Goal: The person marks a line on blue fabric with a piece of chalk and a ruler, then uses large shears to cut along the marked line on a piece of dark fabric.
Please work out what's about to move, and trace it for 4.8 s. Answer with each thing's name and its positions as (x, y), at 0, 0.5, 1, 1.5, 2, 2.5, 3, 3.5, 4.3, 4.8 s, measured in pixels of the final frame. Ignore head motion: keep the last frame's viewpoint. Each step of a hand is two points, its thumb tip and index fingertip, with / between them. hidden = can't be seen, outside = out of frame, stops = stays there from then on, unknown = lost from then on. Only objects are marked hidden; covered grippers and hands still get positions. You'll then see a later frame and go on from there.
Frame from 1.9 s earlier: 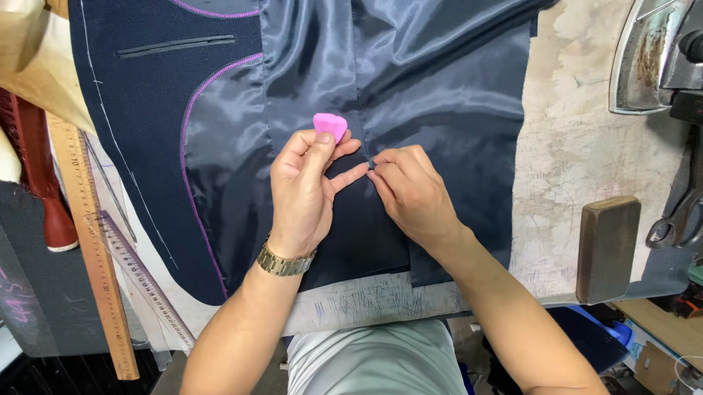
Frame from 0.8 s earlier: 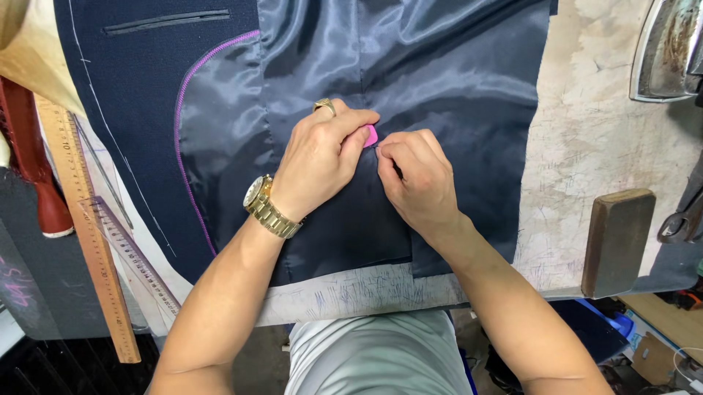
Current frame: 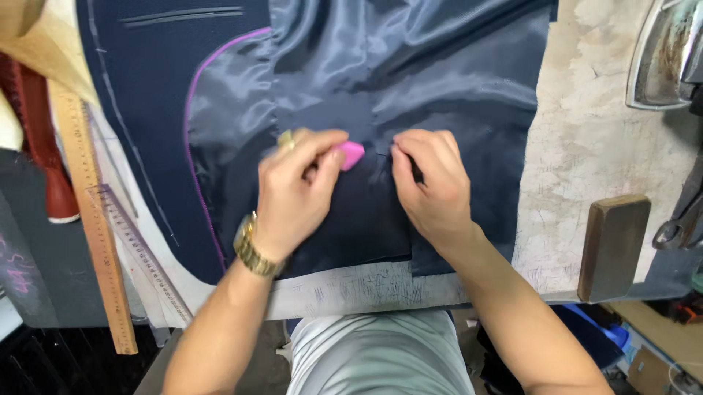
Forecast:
pink tailor's chalk: (350, 155) (400, 212) (396, 205) (415, 174) (462, 160) (461, 175) (357, 211) (342, 188) (455, 175) (454, 176)
clear plastic ruler: (141, 255) (142, 260) (277, 173) (393, 126) (404, 127) (402, 129) stops
left hand: (337, 150)/(346, 137) (176, 274)/(147, 281) (252, 182)/(257, 173) (374, 131)/(385, 122) (375, 124)/(392, 127) (372, 126)/(390, 132) (371, 123)/(397, 134) (375, 118)/(394, 132) (373, 121)/(396, 132) (377, 122)/(401, 132)
right hand: (394, 145)/(392, 145) (394, 219)/(391, 214) (391, 204)/(395, 195) (414, 175)/(414, 167) (459, 160)/(461, 158) (458, 174)/(460, 173) (352, 211)/(360, 201) (340, 188)/(348, 181) (451, 174)/(453, 173) (452, 175)/(453, 174)

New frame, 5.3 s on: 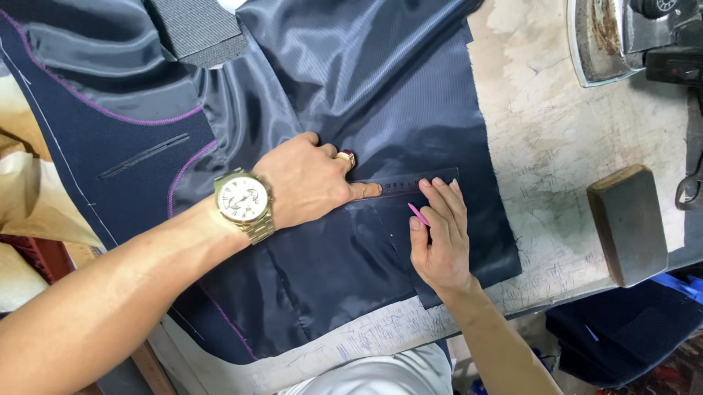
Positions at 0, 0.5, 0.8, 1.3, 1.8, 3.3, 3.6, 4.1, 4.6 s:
pink tailor's chalk: (418, 214) (378, 225) (344, 219) (342, 216) (391, 210) (399, 186) (403, 185) (406, 183) (401, 187)
clear plastic ruler: (346, 192) (346, 191) (345, 190) (346, 190) (346, 191) (318, 182) stops
left hand: (339, 188)/(379, 188) (345, 193)/(371, 192) (340, 191)/(365, 193) (337, 187)/(327, 196) (330, 186)/(327, 194) (350, 212)/(367, 198) stops
right hand: (413, 215)/(417, 210) (380, 224)/(381, 224) (351, 221)/(346, 216) (350, 213)/(343, 211) (406, 205)/(394, 203) (399, 188)/(394, 187) (403, 188)/(397, 187) (406, 184)/(400, 185) (400, 192)/(398, 192)

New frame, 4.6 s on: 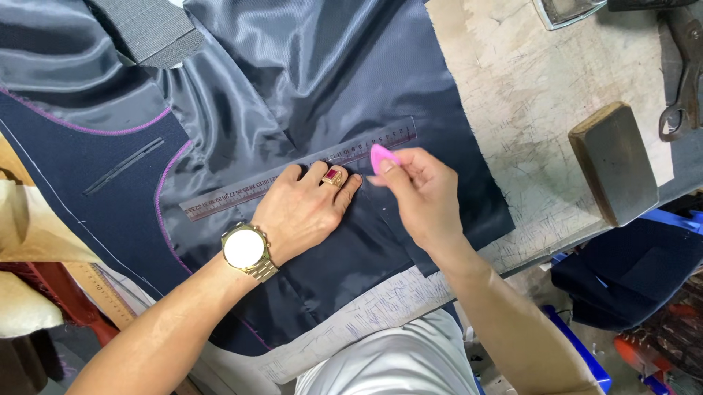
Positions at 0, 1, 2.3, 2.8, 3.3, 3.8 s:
pink tailor's chalk: (382, 158) (371, 177) (502, 182) (559, 211) stops
large metal shears: (690, 79) (690, 79) (690, 79) (690, 79) (693, 36) (685, 221)
left hand: (339, 194)/(352, 179) (338, 194)/(352, 178) (336, 194)/(356, 181) (383, 229)/(395, 212) (436, 327)/(438, 319) (328, 258)/(344, 254)
right hand: (383, 163)/(382, 164) (373, 179)/(372, 175) (503, 189)/(513, 174) (691, 156)/(676, 168) (680, 109)/(688, 82) (608, 262)/(607, 257)

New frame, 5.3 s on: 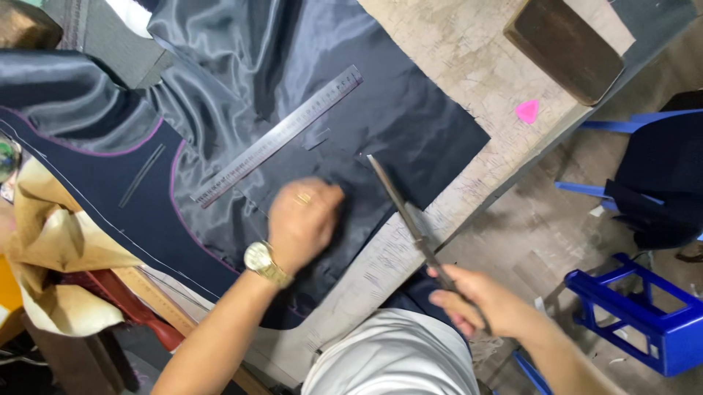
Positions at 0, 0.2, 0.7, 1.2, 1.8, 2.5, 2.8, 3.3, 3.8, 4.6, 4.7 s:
clear plastic ruler: (279, 136) (279, 136) (279, 136) (279, 136) (279, 136) (279, 136) (279, 136) (279, 136) (280, 134) (231, 259) (231, 259)
large metal shears: (418, 239) (368, 235) (329, 228) (322, 223) (324, 225) (324, 224) (323, 226) (327, 237) (653, 72) outside outside
left hand: (329, 199)/(339, 192) (289, 141)/(291, 127) (292, 145)/(295, 130) (291, 145)/(294, 130) (291, 145)/(295, 129) (292, 145)/(295, 128) (291, 144)/(293, 129) (293, 150)/(296, 133) (276, 146)/(265, 135) (315, 216)/(310, 190) (347, 175)/(349, 146)
right hand: (432, 296)/(423, 285) (372, 283)/(370, 281) (313, 274)/(320, 269) (301, 267)/(311, 266) (302, 269)/(311, 268) (303, 270)/(311, 266) (302, 270)/(311, 268) (311, 284)/(317, 279) (610, 133)/(633, 126) (516, 57)/(514, 57) (443, 114)/(435, 117)

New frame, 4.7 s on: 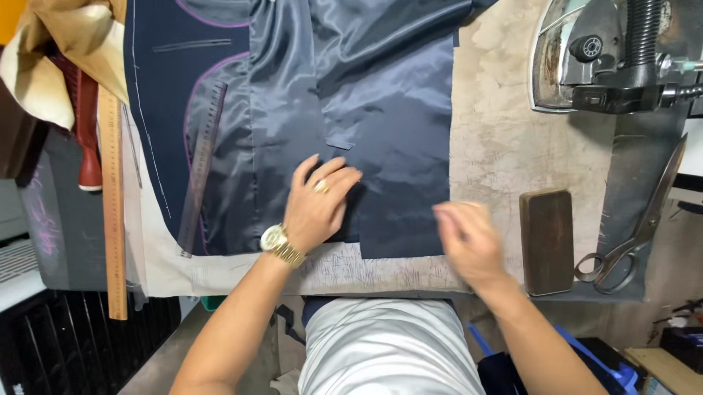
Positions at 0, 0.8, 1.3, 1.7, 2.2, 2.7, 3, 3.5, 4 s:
left hand: (341, 191)/(361, 175) (327, 153)/(341, 139) (327, 155)/(339, 141) (321, 150)/(329, 152) (323, 152)/(333, 149) (329, 152)/(341, 138) (332, 153)/(344, 137) (333, 152)/(346, 138) (332, 142)/(350, 134)
right hand: (439, 214)/(433, 210) (388, 256)/(394, 232) (420, 173)/(419, 174) (354, 176)/(353, 171) (373, 104)/(381, 82) (346, 180)/(343, 171) (360, 163)/(357, 154) stops

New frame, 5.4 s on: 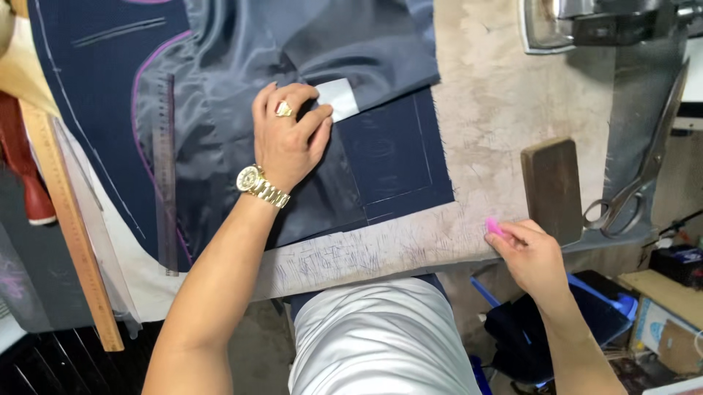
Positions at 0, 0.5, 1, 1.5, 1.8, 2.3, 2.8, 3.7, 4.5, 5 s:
pink tailor's chalk: (494, 228) (363, 128) (343, 119) (342, 119) (443, 153) (501, 206) stops
navy jacket panel with satin lining: (275, 104) (275, 104) (275, 104) (275, 104) (275, 104) (285, 92) (305, 100) (270, 94) (276, 96) (276, 96)
left hand: (329, 117)/(330, 111) (329, 112)/(328, 108) (327, 110)/(326, 107) (327, 110)/(326, 107) (322, 109)/(323, 107) outside (433, 56)/(398, 66) (298, 127)/(307, 113) (329, 164)/(328, 123) (343, 160)/(343, 132)
right hand: (486, 237)/(495, 226) (360, 131)/(358, 120) (345, 122)/(342, 115) (347, 120)/(341, 113) (439, 161)/(426, 155) (505, 208)/(513, 189) (408, 188)/(399, 184) (313, 249)/(319, 228) (335, 202)/(334, 190) (343, 199)/(344, 185)

